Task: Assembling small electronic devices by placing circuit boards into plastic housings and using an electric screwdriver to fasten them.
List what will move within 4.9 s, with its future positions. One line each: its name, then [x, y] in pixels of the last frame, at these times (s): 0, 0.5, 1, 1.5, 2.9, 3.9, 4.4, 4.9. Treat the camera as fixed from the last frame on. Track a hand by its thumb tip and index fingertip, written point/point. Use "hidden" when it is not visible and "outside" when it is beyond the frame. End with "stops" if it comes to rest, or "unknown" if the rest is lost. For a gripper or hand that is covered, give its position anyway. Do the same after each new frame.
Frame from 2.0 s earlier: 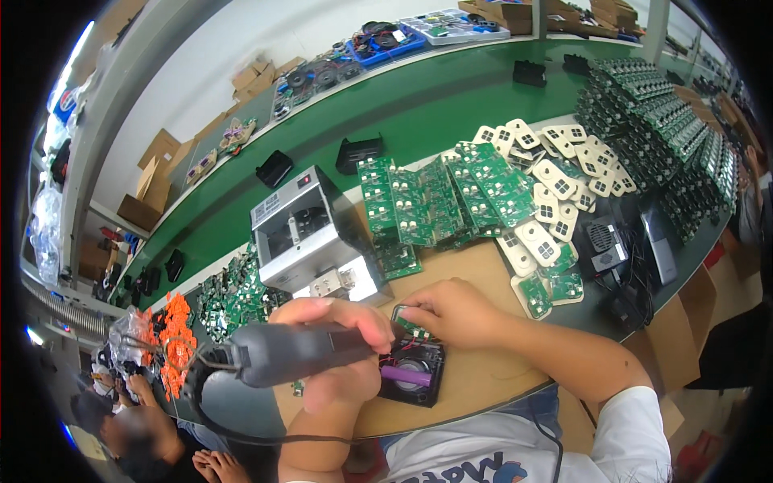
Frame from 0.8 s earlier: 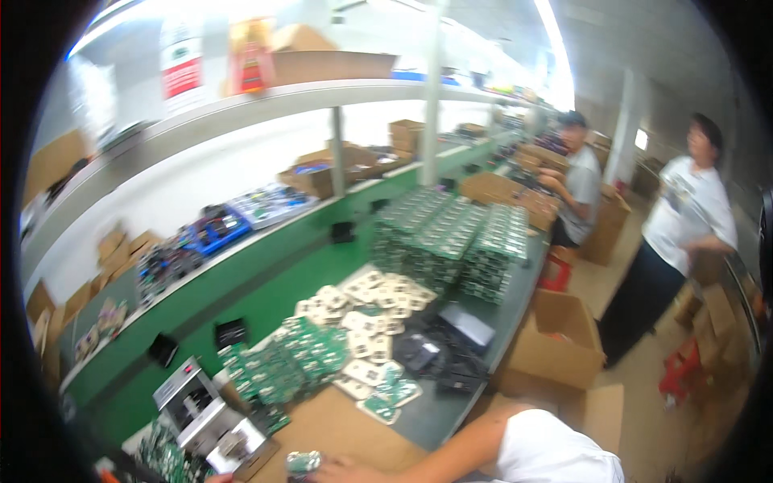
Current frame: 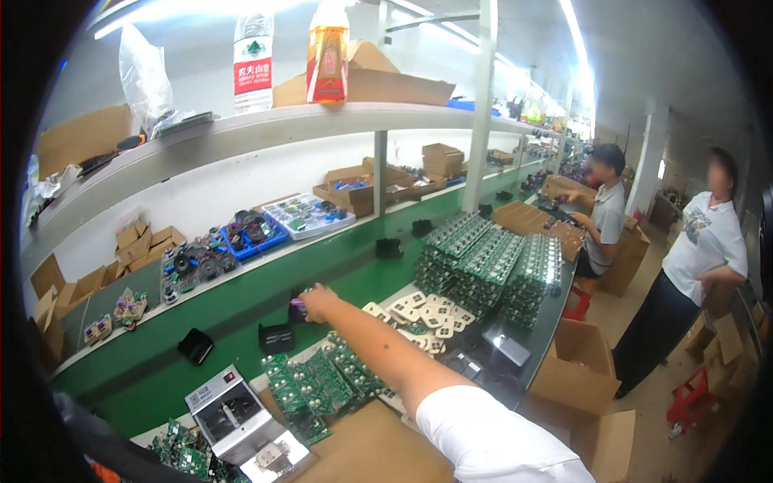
black speaker housing with purple battery: [298, 309] [363, 271] stops
green circuit board strip: hidden [352, 357] [364, 345] [329, 468] [346, 461] [355, 464] outside outside
left hand: outside outside outside/[314, 479] [310, 468]/[305, 461] [283, 464]/[254, 462] [312, 470]/[275, 457] outside outside
right hand: [309, 318]/[303, 292] [332, 353]/[353, 325] [387, 353]/[382, 324] outside/[331, 444] [350, 467]/[335, 449] [352, 474]/[347, 467] outside [317, 429]/[312, 385]

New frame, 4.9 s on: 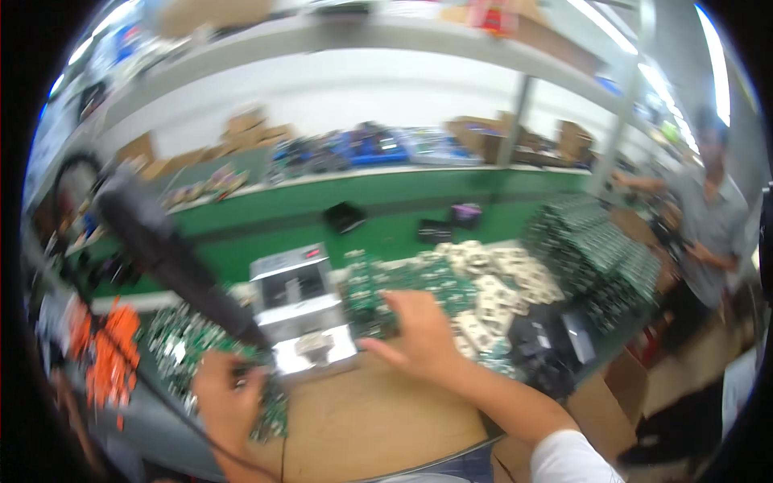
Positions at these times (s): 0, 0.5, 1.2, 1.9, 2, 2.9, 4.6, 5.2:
green circuit board strip: hidden [388, 326] [333, 397] [352, 387] [334, 401] [348, 405] hidden hidden
left hand: [263, 378]/[243, 363] [360, 411]/[325, 372] [332, 392]/[330, 384] [263, 344]/[240, 339] [264, 367]/[239, 359] [261, 362]/[240, 345] [357, 396]/[336, 381] [183, 412]/[159, 391]
right hand: [370, 340]/[388, 293] [424, 330]/[418, 312] [346, 415]/[345, 403] [348, 407]/[342, 394] [332, 425]/[326, 407] [344, 415]/[344, 404] [440, 320]/[454, 292] [401, 373]/[399, 361]

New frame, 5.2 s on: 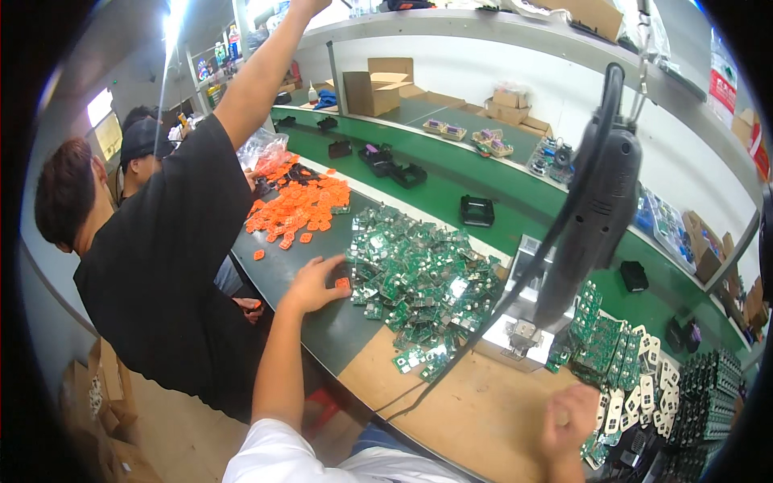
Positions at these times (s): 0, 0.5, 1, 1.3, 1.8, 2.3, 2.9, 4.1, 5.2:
black electric screwdriver: [592, 217] [592, 217] [592, 217] [592, 217] [592, 217] [592, 217] [592, 217] [493, 200] [496, 365]
black faceplate with orange buttons: [342, 280] [424, 401] [531, 386] [528, 386] [514, 394] [506, 398] [519, 381] [537, 405] [493, 411]
small green circuit board: hidden [402, 358] [474, 379] [513, 387] [498, 399] hidden hidden [548, 408] [516, 411]
left hand: [342, 290]/[337, 260] [416, 386]/[413, 343] [404, 339]/[396, 325] [508, 382]/[512, 379] [491, 393]/[499, 381] [489, 400]/[493, 379] [502, 385]/[507, 371] [566, 208]/[561, 245] [534, 409]/[562, 378]
right hand: [555, 404]/[566, 393] [425, 390]/[417, 374] [531, 379]/[521, 378] [527, 378]/[520, 377] [516, 392]/[507, 384] [514, 393]/[501, 393] [527, 395]/[528, 383] [568, 389]/[546, 391] [542, 387]/[503, 396]

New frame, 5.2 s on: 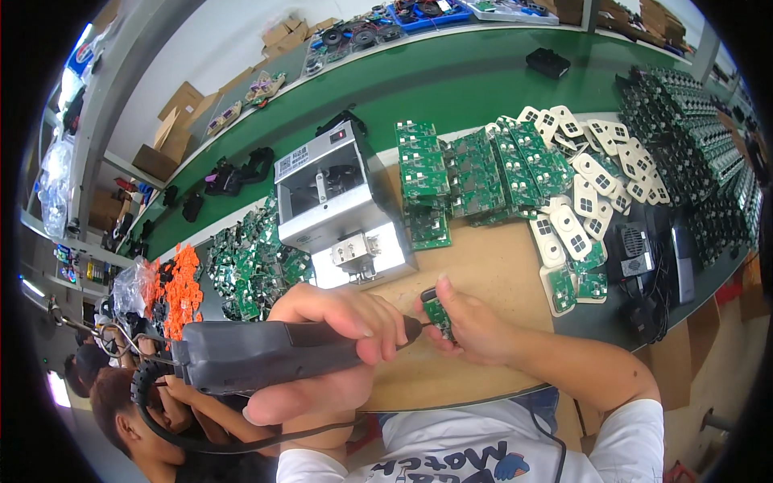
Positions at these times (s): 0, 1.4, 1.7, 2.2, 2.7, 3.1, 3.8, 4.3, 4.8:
black electric screwdriver: [290, 350] [113, 277] stops
black speaker housing with purple battery: [221, 180] [221, 180] [221, 180] [221, 180] [221, 180] [234, 167] [201, 179] [318, 350] [407, 367]
black faceplate with orange buttons: [440, 316] [433, 286] [444, 111] [463, 87] stops
left hand: [248, 439]/[350, 324] [356, 377]/[355, 379] [349, 366]/[348, 372] [288, 355]/[300, 360] [213, 279]/[219, 281] [224, 185]/[225, 159] [222, 188]/[195, 164] [335, 383]/[292, 335] [416, 343]/[395, 309]
right hand: [443, 273]/[414, 312] [452, 273]/[451, 256] [470, 88]/[466, 105] outside/[521, 469] unknown

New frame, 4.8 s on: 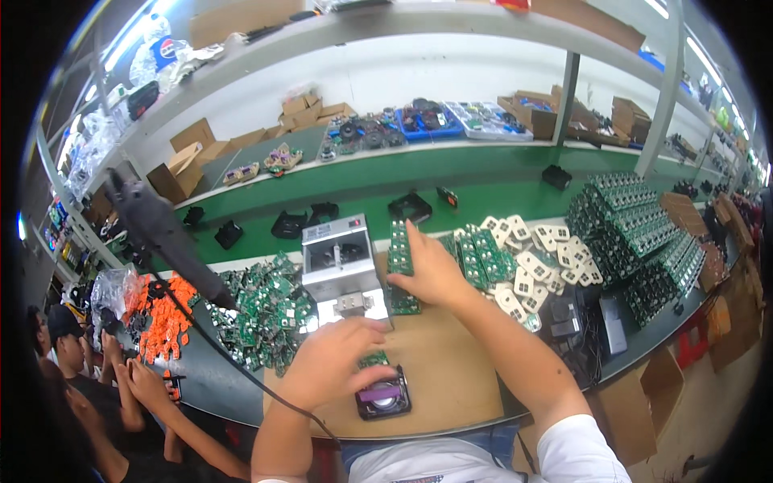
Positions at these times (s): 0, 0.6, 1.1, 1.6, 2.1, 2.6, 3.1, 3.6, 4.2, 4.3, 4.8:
green circuit board strip: [401, 248] [453, 247] [419, 294] [390, 354] [396, 327] [392, 364] [391, 349] [395, 371] [327, 337] [311, 324] hidden
green circuit board strip: hidden hidden hidden hidden hidden hidden hidden hidden [419, 288] [419, 288] [387, 345]
left hand: [390, 375]/[378, 347] [379, 338]/[360, 321] [368, 339]/[339, 297] [371, 323]/[366, 328] [305, 299]/[292, 285] [380, 339]/[377, 346] [339, 321]/[316, 302] [376, 350]/[383, 355] [343, 337]/[327, 324] [328, 323]/[311, 314] [382, 342]/[362, 331]
right hand: [397, 274]/[414, 223] [492, 246]/[487, 234] [476, 315]/[474, 295] [410, 358]/[407, 345] [405, 331]/[400, 323] [395, 373]/[402, 366] [395, 359]/[397, 350] [391, 378]/[405, 372] [422, 329]/[418, 306] [425, 321]/[435, 280] [403, 357]/[411, 348]

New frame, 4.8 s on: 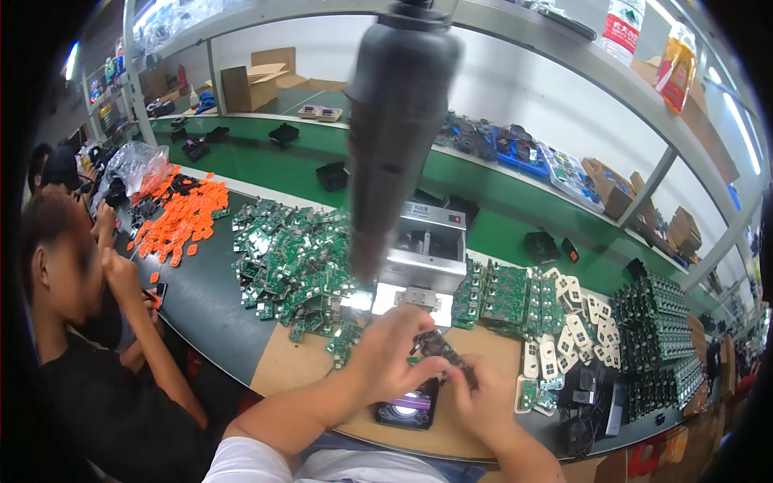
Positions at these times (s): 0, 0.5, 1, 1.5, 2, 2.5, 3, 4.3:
green circuit board strip: [440, 353] [433, 363] [429, 379] [436, 361] [446, 372] [438, 356] [434, 384] hidden
left hand: [445, 349]/[426, 329] [382, 281]/[371, 273] [440, 357]/[425, 358] [441, 374]/[438, 350] [442, 386]/[445, 378] [349, 273]/[320, 236] [428, 368]/[418, 370] [358, 303]/[355, 249]
right hand: [447, 370]/[458, 363] [435, 372]/[438, 365] [415, 390]/[430, 382] [465, 359]/[457, 362] [452, 385]/[455, 387] [439, 363]/[442, 365] [418, 394]/[429, 386] [467, 331]/[466, 262]

